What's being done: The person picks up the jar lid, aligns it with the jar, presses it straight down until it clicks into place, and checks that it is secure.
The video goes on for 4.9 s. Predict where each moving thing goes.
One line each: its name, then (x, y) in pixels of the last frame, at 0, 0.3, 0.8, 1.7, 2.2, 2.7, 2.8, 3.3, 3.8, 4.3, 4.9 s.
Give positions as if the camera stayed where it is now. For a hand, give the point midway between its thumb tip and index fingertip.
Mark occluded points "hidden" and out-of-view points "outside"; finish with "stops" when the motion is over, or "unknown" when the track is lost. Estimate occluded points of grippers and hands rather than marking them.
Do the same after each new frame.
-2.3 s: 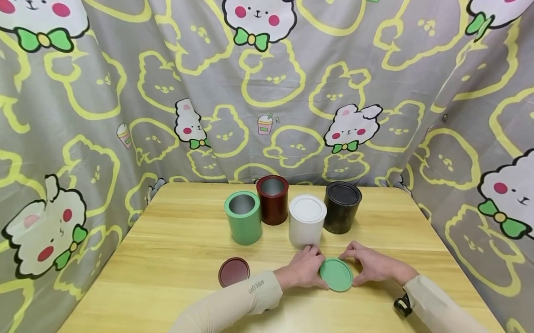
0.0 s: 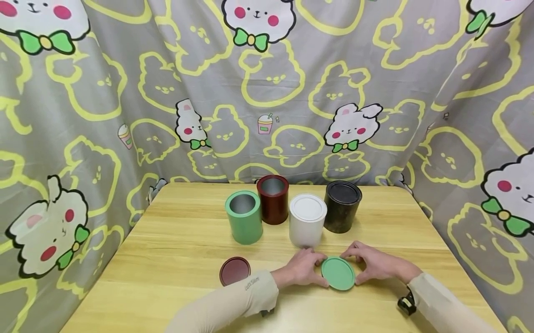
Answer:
green jar lid: (338, 273) (339, 273) (327, 269) (288, 241) (271, 224) (260, 214) (258, 212) (251, 205) (246, 203) (244, 203) (241, 204)
left hand: (330, 275) (330, 274) (319, 269) (278, 241) (260, 223) (250, 214) (249, 212) (240, 206) (238, 204) (235, 204) (232, 204)
right hand: (348, 273) (350, 272) (339, 269) (299, 243) (283, 225) (272, 215) (269, 214) (261, 208) (256, 204) (254, 204) (251, 203)

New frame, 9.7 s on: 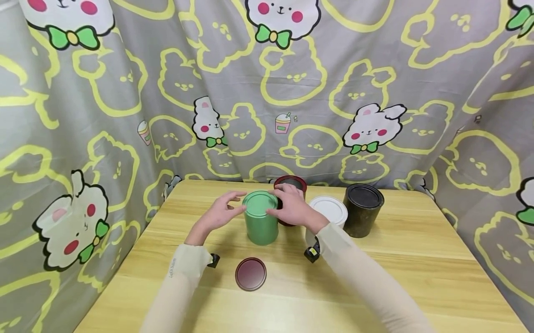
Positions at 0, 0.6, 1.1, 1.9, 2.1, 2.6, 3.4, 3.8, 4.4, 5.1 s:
dark red jar lid: (250, 274) (250, 274) (250, 274) (252, 274) (251, 274) (255, 270) (255, 268) (256, 268) (257, 264) (268, 248)
left hand: (246, 201) (238, 238) (244, 266) (246, 275) (245, 276) (246, 274) (247, 271) (247, 272) (248, 268) (257, 251)
right hand: (267, 202) (275, 242) (271, 268) (267, 273) (267, 274) (266, 273) (266, 269) (266, 270) (267, 264) (277, 249)

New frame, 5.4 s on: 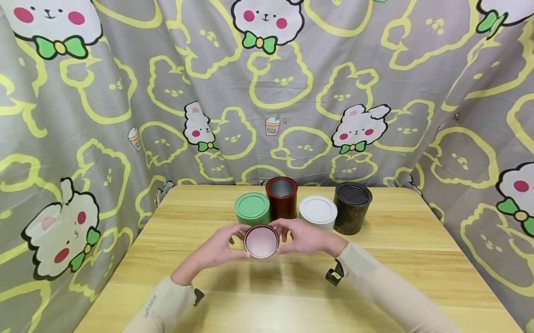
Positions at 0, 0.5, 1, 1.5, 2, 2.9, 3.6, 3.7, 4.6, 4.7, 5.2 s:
dark red jar lid: (261, 242) (268, 220) (277, 201) (279, 193) (280, 187) stops
left hand: (252, 244) (259, 223) (267, 201) (271, 193) (273, 188) stops
right hand: (272, 242) (278, 220) (287, 200) (289, 192) (289, 187) stops

